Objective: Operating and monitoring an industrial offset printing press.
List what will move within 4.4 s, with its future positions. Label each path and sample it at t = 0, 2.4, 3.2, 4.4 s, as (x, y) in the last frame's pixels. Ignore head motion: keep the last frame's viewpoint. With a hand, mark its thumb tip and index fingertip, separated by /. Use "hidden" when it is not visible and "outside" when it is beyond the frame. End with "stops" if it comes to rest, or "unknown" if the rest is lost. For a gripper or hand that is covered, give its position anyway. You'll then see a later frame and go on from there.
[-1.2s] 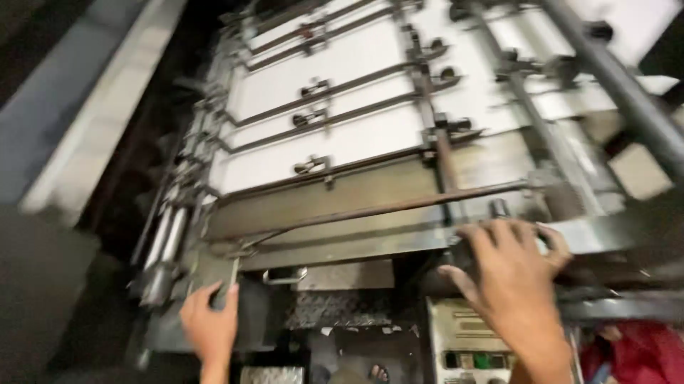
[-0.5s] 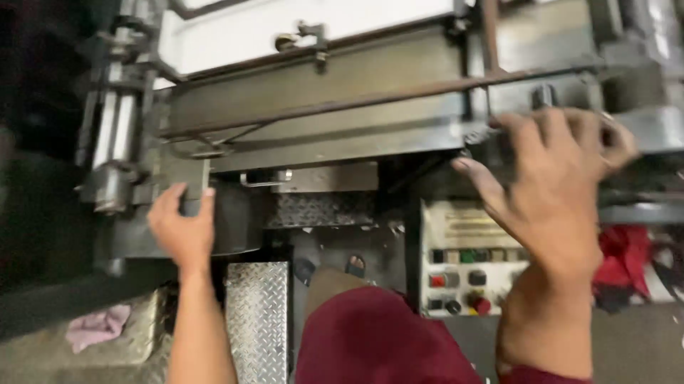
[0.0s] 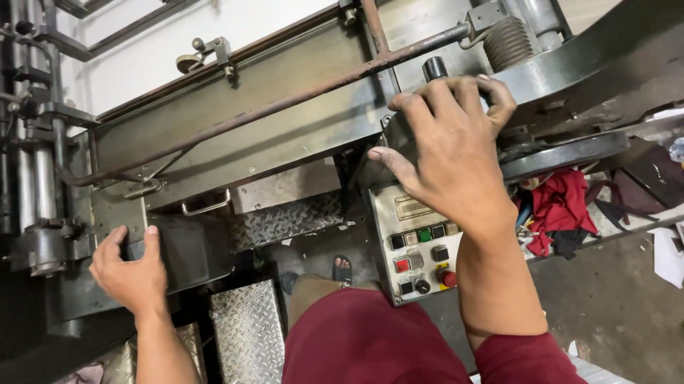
left hand: (152, 235)/(128, 235) (133, 246)/(97, 236) (171, 229)/(142, 223) (136, 252)/(104, 243)
right hand: (372, 153)/(397, 108) (391, 96)/(386, 106) (393, 102)/(395, 117) unknown

